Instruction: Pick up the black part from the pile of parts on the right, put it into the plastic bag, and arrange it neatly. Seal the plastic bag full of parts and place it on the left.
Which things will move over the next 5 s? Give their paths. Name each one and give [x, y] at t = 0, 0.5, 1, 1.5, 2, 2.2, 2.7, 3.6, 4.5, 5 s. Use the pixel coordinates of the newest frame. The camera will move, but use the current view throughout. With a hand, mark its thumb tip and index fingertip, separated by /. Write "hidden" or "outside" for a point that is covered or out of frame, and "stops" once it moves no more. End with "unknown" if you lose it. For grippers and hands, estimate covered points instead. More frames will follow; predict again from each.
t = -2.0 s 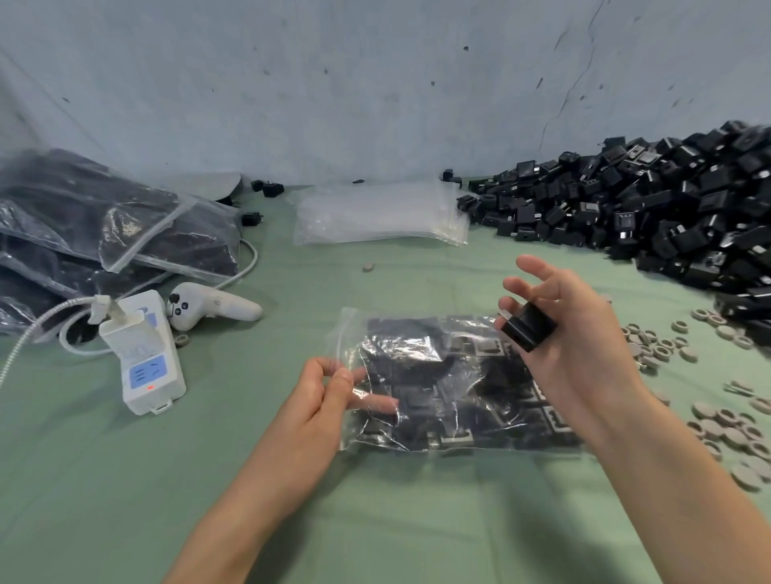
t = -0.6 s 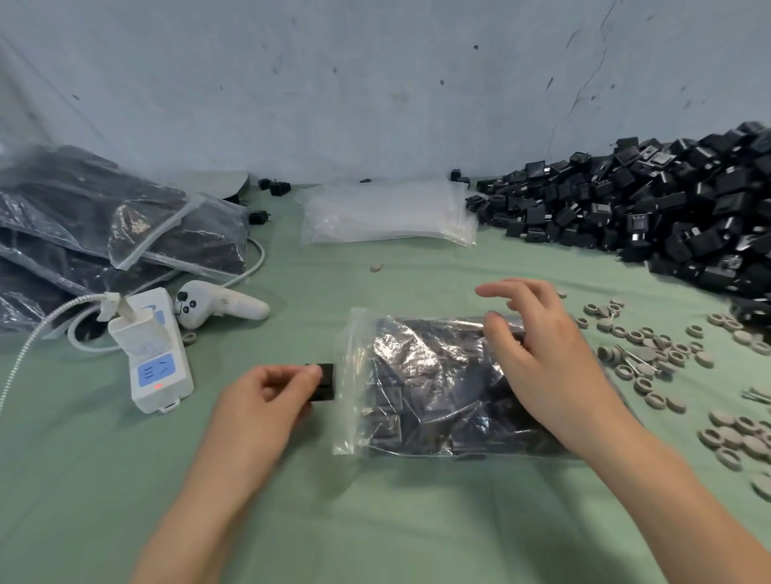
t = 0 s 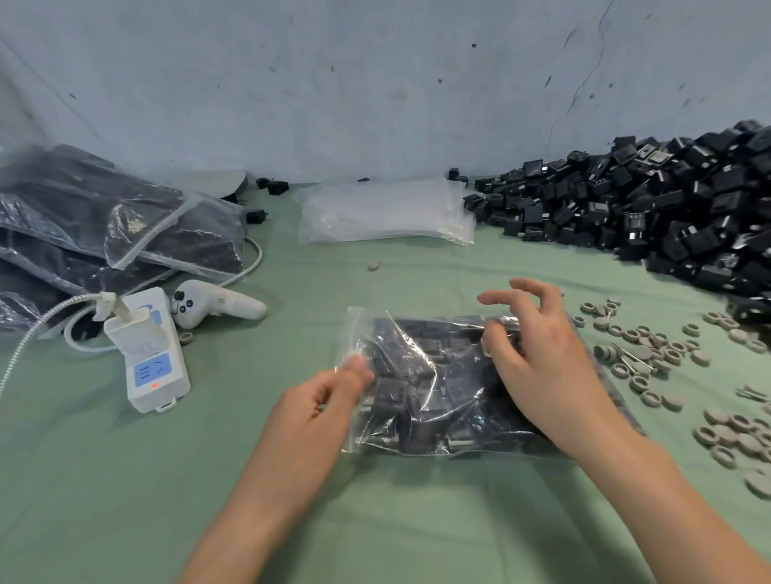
clear zip bag filled with black parts: [475, 387] [478, 384] [481, 385] [493, 386] [385, 381] [371, 337] [411, 296] [412, 367] [411, 368] [409, 373]
left hand: [361, 361]/[385, 380] [355, 364]/[366, 373] [321, 294]/[324, 312] [351, 316]/[351, 321] outside [223, 47]/[211, 36] [339, 345]/[337, 360] [328, 448]/[351, 475] [338, 446]/[357, 477] [339, 450]/[362, 478]
right hand: [488, 322]/[478, 300] [485, 332]/[469, 319] [448, 355]/[428, 342] [365, 488]/[372, 448] [742, 7]/[649, 39] [541, 55]/[505, 76] [515, 351]/[494, 352] [395, 449]/[382, 484] [350, 457]/[349, 473] [357, 449]/[345, 477]

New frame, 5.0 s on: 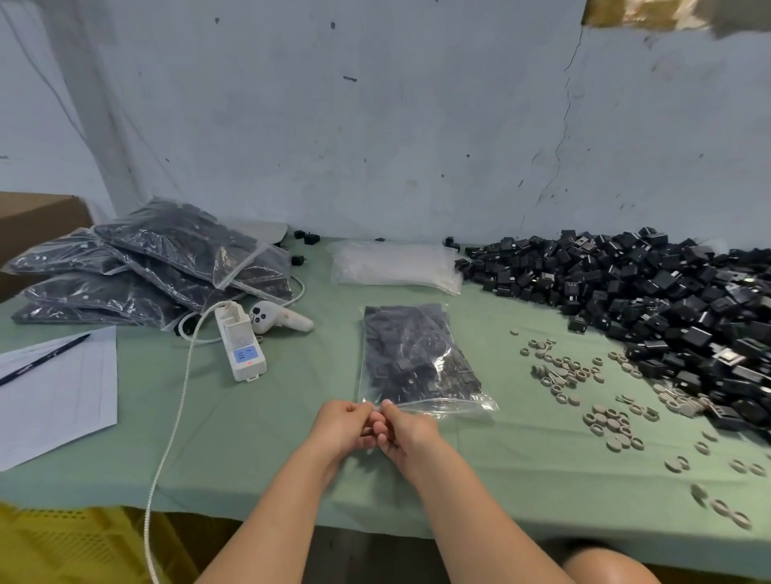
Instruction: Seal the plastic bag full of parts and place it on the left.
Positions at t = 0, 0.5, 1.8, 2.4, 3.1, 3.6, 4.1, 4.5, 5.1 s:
clear zip bag filled with black parts: [414, 358] [414, 357] [415, 358] [415, 359] [409, 357] [400, 347] [407, 348] [407, 350] [407, 355]
left hand: [368, 406]/[382, 422] [374, 411]/[382, 419] [375, 408]/[384, 415] [379, 409]/[386, 415] [377, 408]/[387, 415] [380, 389]/[388, 395] [400, 399]/[411, 412] [402, 403]/[407, 413] [400, 409]/[406, 416]
right hand: [380, 405]/[374, 415] [385, 405]/[375, 415] [386, 408]/[377, 414] [383, 413]/[377, 413] [395, 407]/[387, 413] [406, 395]/[399, 399] [410, 395]/[396, 411] [409, 402]/[399, 416] [406, 407]/[399, 418]

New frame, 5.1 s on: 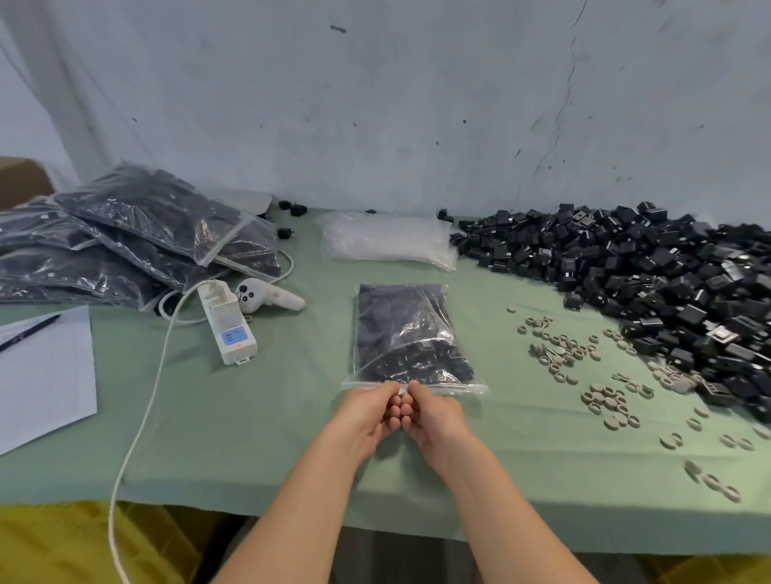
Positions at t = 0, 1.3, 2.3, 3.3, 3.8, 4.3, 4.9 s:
left hand: [400, 391]/[407, 399] [415, 396]/[425, 399] [427, 403]/[437, 403] [448, 406]/[458, 404] [467, 396]/[466, 407] [428, 398]/[435, 397] [340, 396]/[344, 392]
right hand: [405, 388]/[400, 401] [420, 391]/[421, 397] [437, 394]/[436, 404] [466, 389]/[456, 410] [468, 391]/[466, 416] [476, 394]/[468, 409] [478, 396]/[467, 412]

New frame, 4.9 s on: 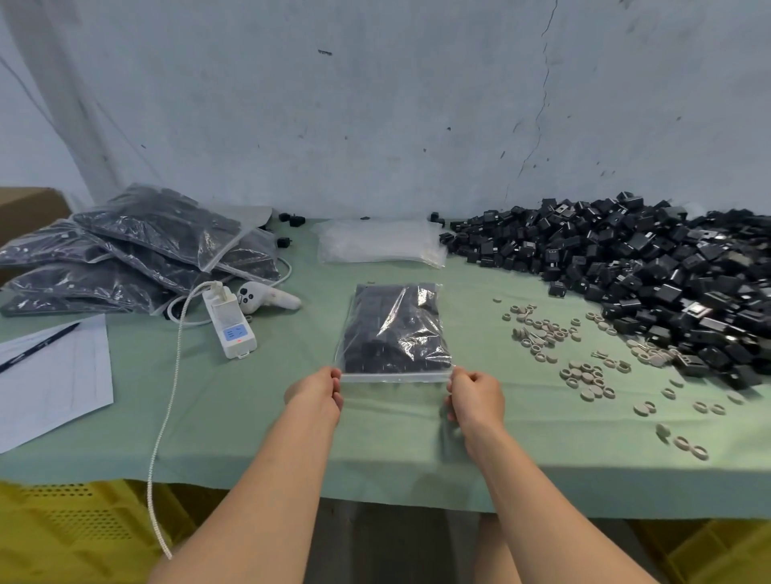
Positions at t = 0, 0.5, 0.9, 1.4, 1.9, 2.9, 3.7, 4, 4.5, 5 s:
clear zip bag filled with black parts: [394, 331] [407, 334] [408, 335] [408, 338] [416, 338] [421, 333] [428, 329] [431, 325] [414, 312] [256, 162]
left hand: [332, 381]/[334, 376] [354, 383]/[375, 396] [455, 387]/[449, 391] [420, 387]/[421, 387] [354, 375]/[355, 378] [377, 343]/[376, 349] [412, 315]/[414, 333] [421, 317]/[426, 331] [423, 319]/[427, 329] [243, 141]/[247, 149]
right hand: [459, 375]/[449, 389] [461, 361]/[450, 388] [460, 371]/[452, 393] [463, 374]/[454, 392] [468, 376]/[460, 391] [427, 337]/[434, 319] [436, 343]/[441, 328] [437, 341]/[442, 325] [439, 329]/[444, 314] [355, 318]/[365, 305]

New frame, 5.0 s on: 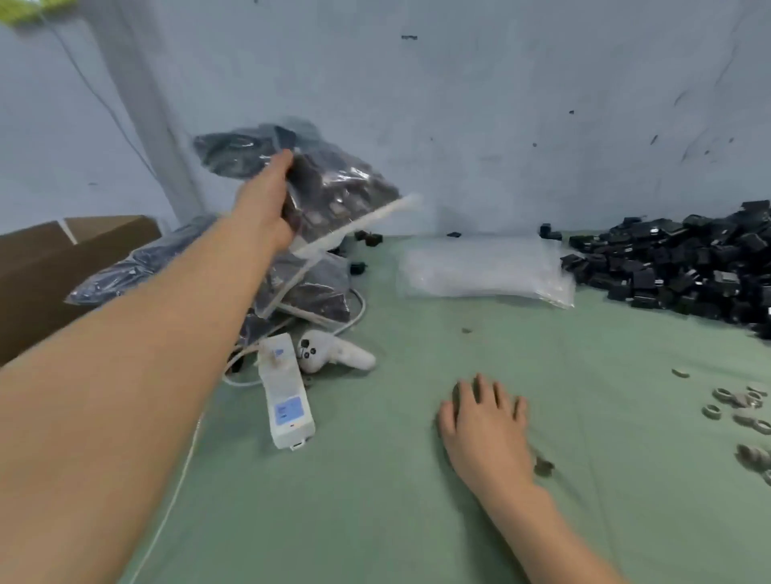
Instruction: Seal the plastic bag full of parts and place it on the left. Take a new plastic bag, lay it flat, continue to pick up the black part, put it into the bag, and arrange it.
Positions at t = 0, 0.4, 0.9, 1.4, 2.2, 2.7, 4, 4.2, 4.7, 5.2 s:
clear zip bag filled with black parts: [311, 183] [239, 226] [249, 250] [249, 250] hidden hidden hidden hidden hidden hidden
empty clear zip bag: hidden hidden hidden hidden hidden hidden [576, 370] [549, 392] [479, 427] [482, 393]
left hand: [302, 153]/[309, 164] [257, 239]/[266, 248] [453, 345]/[445, 315] [462, 418]/[463, 402] [460, 421]/[464, 406] [501, 346]/[494, 329] [560, 420]/[563, 421] [536, 448]/[553, 436] [600, 486]/[580, 437] [564, 443]/[568, 432]
right hand: [451, 398]/[464, 373] [450, 400]/[455, 380] [455, 407]/[459, 379] [610, 453]/[589, 418] outside [729, 393]/[729, 379] [683, 402]/[674, 358] [672, 446]/[647, 412] [615, 445]/[578, 418] outside

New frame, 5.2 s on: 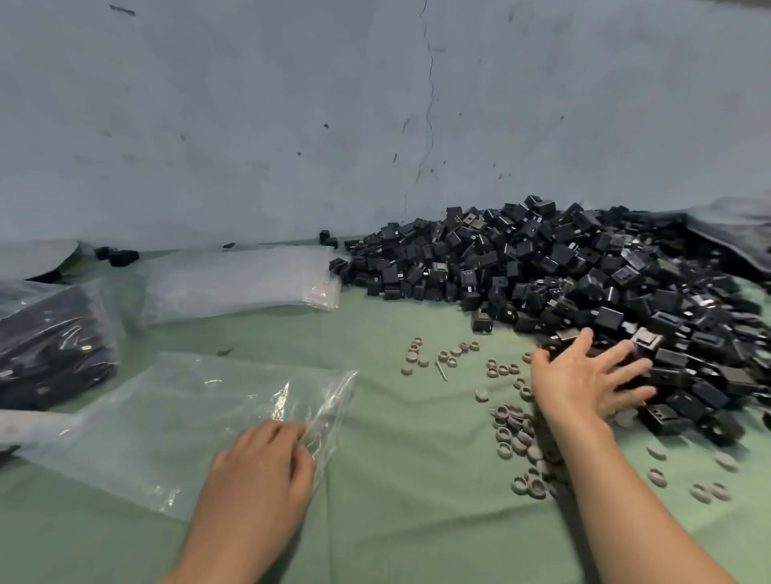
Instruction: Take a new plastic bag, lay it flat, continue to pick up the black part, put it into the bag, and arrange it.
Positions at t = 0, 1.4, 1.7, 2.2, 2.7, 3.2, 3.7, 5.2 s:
empty clear zip bag: [193, 431] [204, 427] [321, 411] [380, 447] stops
handful of black plastic parts: hidden [533, 343] [531, 342] [559, 317] [593, 334] [572, 324] [533, 345] [186, 420]
left hand: [301, 454]/[309, 439] [302, 448]/[309, 445] [285, 483]/[312, 471] [232, 459]/[260, 420] [264, 449]/[290, 408] [291, 434]/[321, 401] [282, 445]/[308, 404] [193, 394]/[205, 386]
right hand: [543, 356]/[585, 339] [514, 341]/[530, 332] [514, 342]/[532, 331] [539, 308]/[560, 309] [609, 309]/[588, 310] [550, 319]/[566, 319] [514, 337]/[534, 342] [156, 441]/[169, 392]

